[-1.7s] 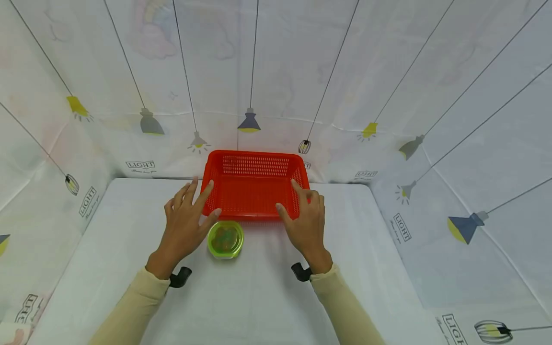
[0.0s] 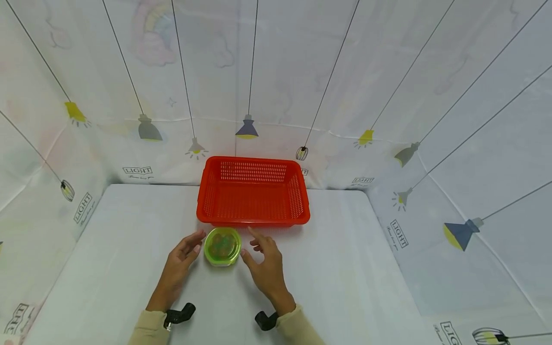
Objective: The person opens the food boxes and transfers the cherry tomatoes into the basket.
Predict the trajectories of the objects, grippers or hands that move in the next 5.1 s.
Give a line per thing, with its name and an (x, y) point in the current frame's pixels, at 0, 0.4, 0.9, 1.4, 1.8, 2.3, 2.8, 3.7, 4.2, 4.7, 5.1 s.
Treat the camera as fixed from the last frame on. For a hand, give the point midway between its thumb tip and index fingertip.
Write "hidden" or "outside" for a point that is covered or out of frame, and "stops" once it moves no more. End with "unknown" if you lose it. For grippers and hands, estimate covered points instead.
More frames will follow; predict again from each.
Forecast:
green round lid: (222, 245) (222, 245) (222, 245) (222, 244) (223, 244) (222, 244) (230, 244) (260, 248) (266, 249) stops
right hand: (253, 237) (248, 244) (242, 251) (237, 256) (237, 255) (239, 255) (246, 256) (276, 257) (280, 258) (281, 261) (281, 262)

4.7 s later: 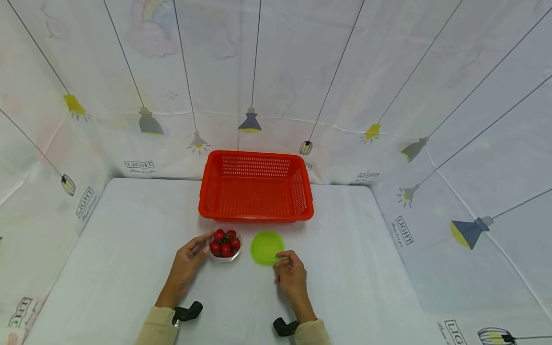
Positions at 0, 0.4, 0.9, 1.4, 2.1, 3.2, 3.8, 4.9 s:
red cherry tomato: (231, 234) (231, 234) (231, 234) (231, 234) (230, 235) (225, 235) (224, 228) (228, 202)
right hand: (284, 257) (284, 259) (266, 249) (245, 238) (237, 234) (239, 229) (239, 222) (244, 194)

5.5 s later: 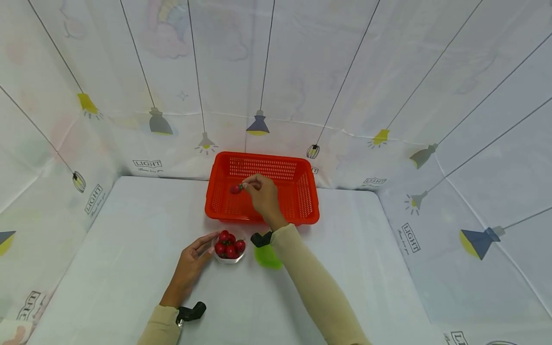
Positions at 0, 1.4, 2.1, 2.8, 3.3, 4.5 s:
red cherry tomato: (235, 190) (232, 189) (230, 194) (229, 198) (235, 203) (235, 209)
right hand: (251, 184) (246, 183) (243, 188) (242, 191) (243, 188) (249, 200)

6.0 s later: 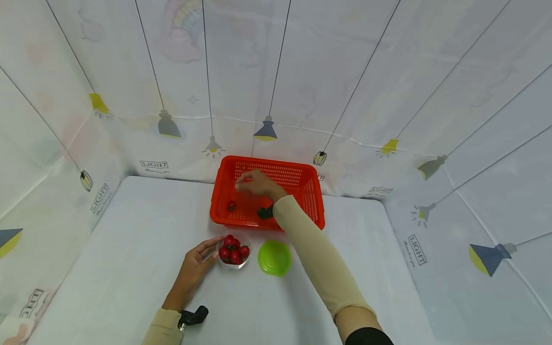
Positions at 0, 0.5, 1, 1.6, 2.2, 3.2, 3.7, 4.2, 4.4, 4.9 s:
right hand: (245, 187) (242, 187) (248, 212) (254, 235) (254, 246) (254, 248) (253, 252) (252, 250) (252, 250) (251, 242)

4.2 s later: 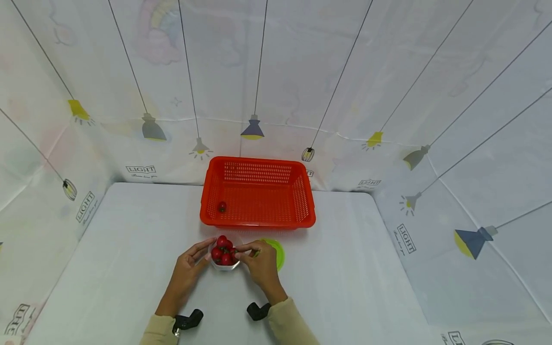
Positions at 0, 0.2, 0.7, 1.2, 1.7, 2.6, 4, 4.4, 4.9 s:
red cherry tomato: (235, 253) (234, 253) (233, 250) (234, 231) (236, 208) (234, 189) (228, 194) (225, 196) (224, 196)
right hand: (243, 249) (243, 249) (243, 241) (245, 222) (247, 201) (244, 183) (238, 188) stops

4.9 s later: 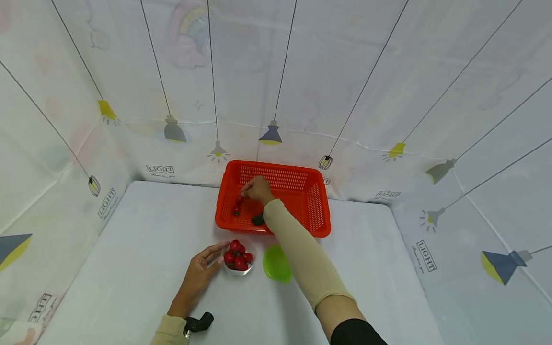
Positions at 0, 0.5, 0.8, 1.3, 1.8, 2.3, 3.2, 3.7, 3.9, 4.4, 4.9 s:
right hand: (249, 194) (250, 193) (250, 186) (248, 177) (251, 205) (250, 232) (245, 246) (242, 244) (240, 243) (244, 242) (246, 245)

